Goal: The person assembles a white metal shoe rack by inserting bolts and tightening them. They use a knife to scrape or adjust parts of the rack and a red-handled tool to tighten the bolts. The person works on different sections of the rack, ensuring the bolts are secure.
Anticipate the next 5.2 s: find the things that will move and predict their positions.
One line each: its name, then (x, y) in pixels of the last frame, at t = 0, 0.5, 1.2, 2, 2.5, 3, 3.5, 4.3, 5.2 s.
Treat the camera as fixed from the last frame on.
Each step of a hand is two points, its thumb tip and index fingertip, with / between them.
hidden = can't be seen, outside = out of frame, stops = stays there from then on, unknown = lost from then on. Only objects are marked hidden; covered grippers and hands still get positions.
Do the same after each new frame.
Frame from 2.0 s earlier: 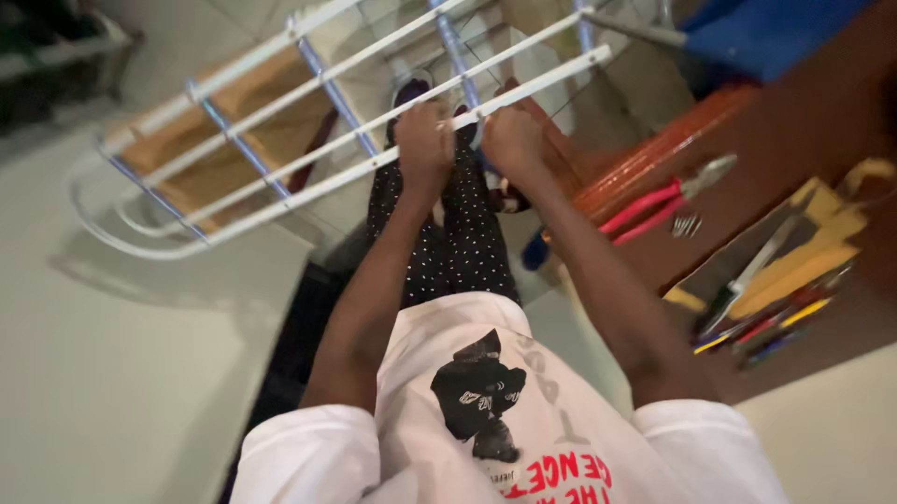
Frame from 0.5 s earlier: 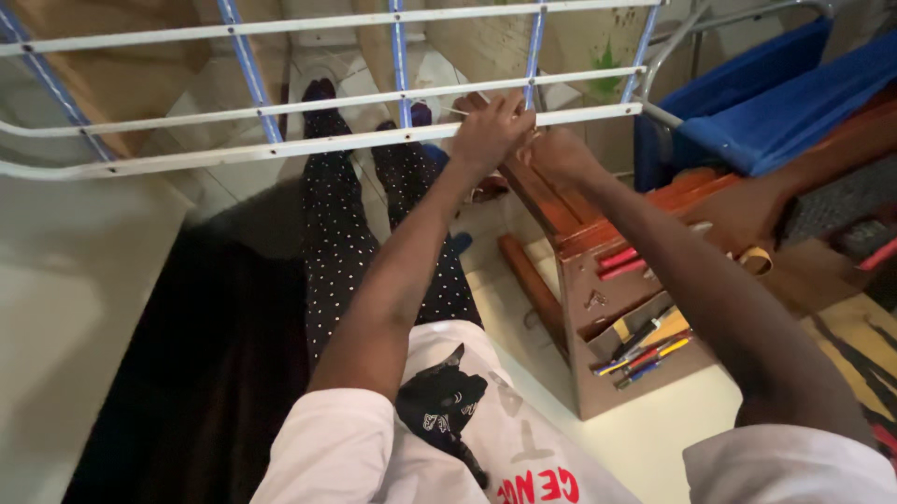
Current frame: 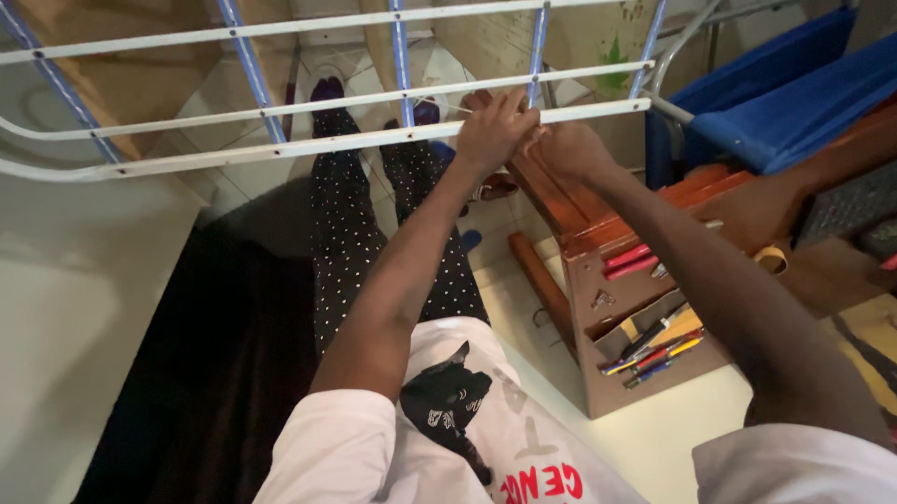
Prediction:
right hand: (538, 136)/(545, 133) (543, 136)/(538, 133) (545, 136)/(553, 135) (544, 146)/(554, 149) stops

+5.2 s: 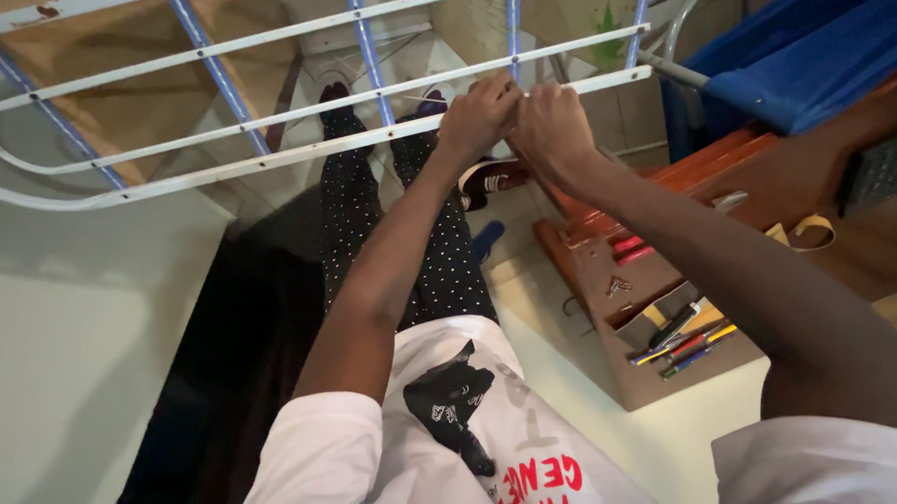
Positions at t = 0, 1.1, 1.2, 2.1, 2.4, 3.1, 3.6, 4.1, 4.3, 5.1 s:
white metal shoe rack: (299, 70) (294, 66) (294, 69) (346, 36) (354, 25) (359, 27) stops
left hand: (518, 113)/(514, 97) (516, 117)/(509, 103) (513, 117)/(508, 102) (488, 124)/(497, 109) (495, 127)/(500, 114) stops
right hand: (521, 130)/(541, 131) (523, 128)/(541, 125) (522, 114)/(548, 114) (521, 131)/(521, 118) (530, 138)/(531, 123) (523, 133)/(529, 126) (526, 133)/(531, 119) (524, 124)/(534, 124) (521, 137)/(524, 123) (517, 138)/(528, 131)

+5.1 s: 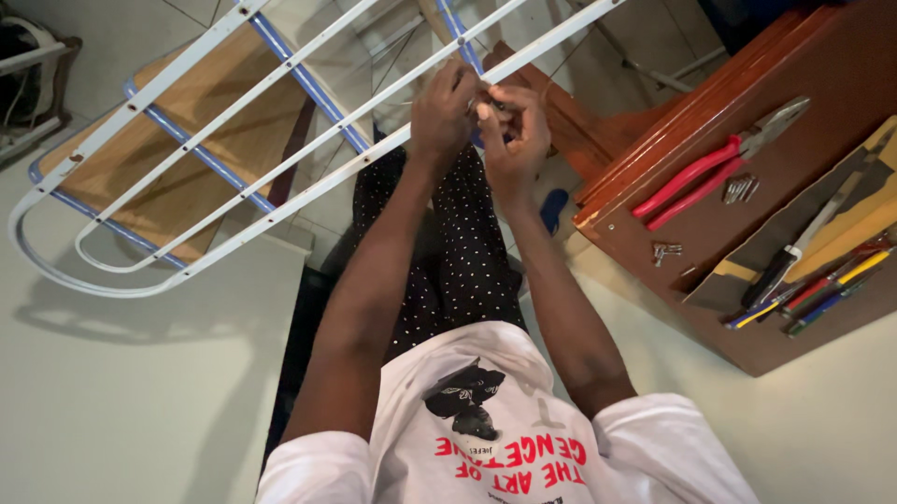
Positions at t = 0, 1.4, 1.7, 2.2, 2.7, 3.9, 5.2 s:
white metal shoe rack: (297, 70) (297, 66) (299, 63) (300, 60) (301, 59) (314, 58) (497, 46)
left hand: (485, 96)/(477, 80) (479, 89)/(470, 73) (481, 97)/(475, 88) (484, 97)/(474, 87) (482, 98)/(478, 79) (483, 82)/(466, 86) (688, 293)/(700, 285)
right hand: (484, 108)/(495, 95) (476, 99)/(467, 85) (479, 100)/(492, 84) (492, 96)/(489, 86) (492, 98)/(488, 87) (512, 153)/(500, 142) (700, 300)/(703, 298)

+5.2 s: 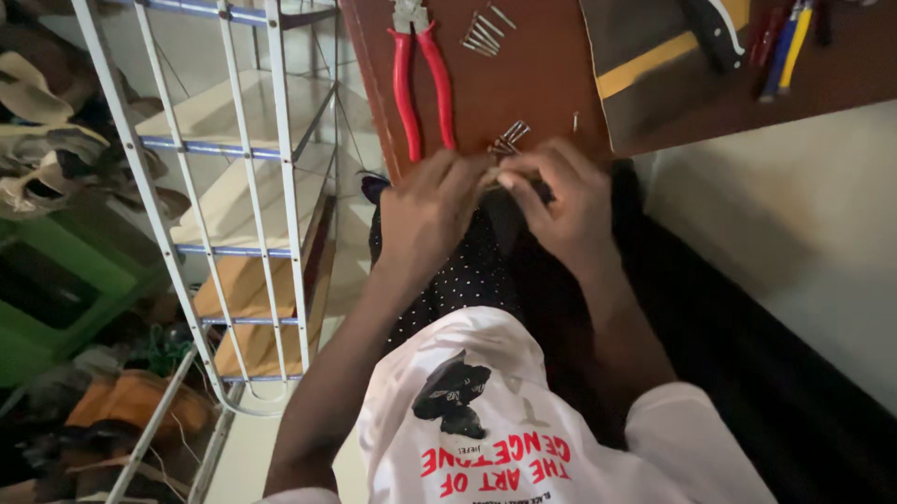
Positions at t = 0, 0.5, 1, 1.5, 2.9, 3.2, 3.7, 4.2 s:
white metal shoe rack: (217, 147) (217, 147) (217, 147) (217, 147) (209, 251) (211, 239) (197, 242) (199, 241)
red-handled pliers: (416, 63) (416, 63) (416, 63) (416, 63) (272, 248) (272, 245) stops
silver metal bolt: (493, 175) (541, 17) (531, 28) stops
left hand: (487, 179)/(482, 164) (396, 151)/(391, 124) (389, 260)/(384, 248) (394, 217)/(382, 214) (286, 269)/(274, 252) (283, 265)/(277, 252) (254, 239)/(291, 253) (284, 280)/(278, 229)
right hand: (503, 174)/(513, 163) (545, 23)/(558, 19) (557, 33)/(565, 29) (591, 26)/(577, 30) (264, 244)/(272, 265) (265, 239)/(271, 261) (272, 241)/(275, 258) (294, 238)/(295, 258)

